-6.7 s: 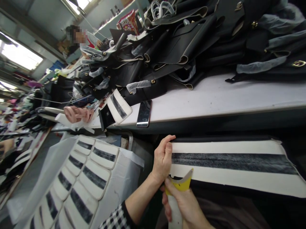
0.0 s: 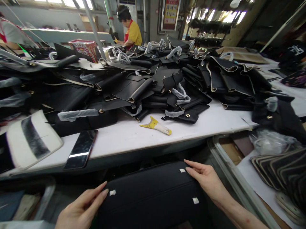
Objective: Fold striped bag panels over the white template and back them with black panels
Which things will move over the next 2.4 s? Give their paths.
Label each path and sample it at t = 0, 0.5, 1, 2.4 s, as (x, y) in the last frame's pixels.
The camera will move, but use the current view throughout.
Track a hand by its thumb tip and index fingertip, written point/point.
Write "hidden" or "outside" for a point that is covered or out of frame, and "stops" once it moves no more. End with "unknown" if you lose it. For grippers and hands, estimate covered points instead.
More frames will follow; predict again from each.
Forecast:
long black bag panel with white striped side: (151, 198) (150, 201) (157, 200) (157, 201)
left hand: (108, 193)/(107, 185) (107, 193)/(106, 184) (104, 196)/(102, 185) outside
right hand: (187, 168)/(183, 161) (186, 168)/(182, 161) (188, 171)/(189, 164) (196, 194)/(201, 193)

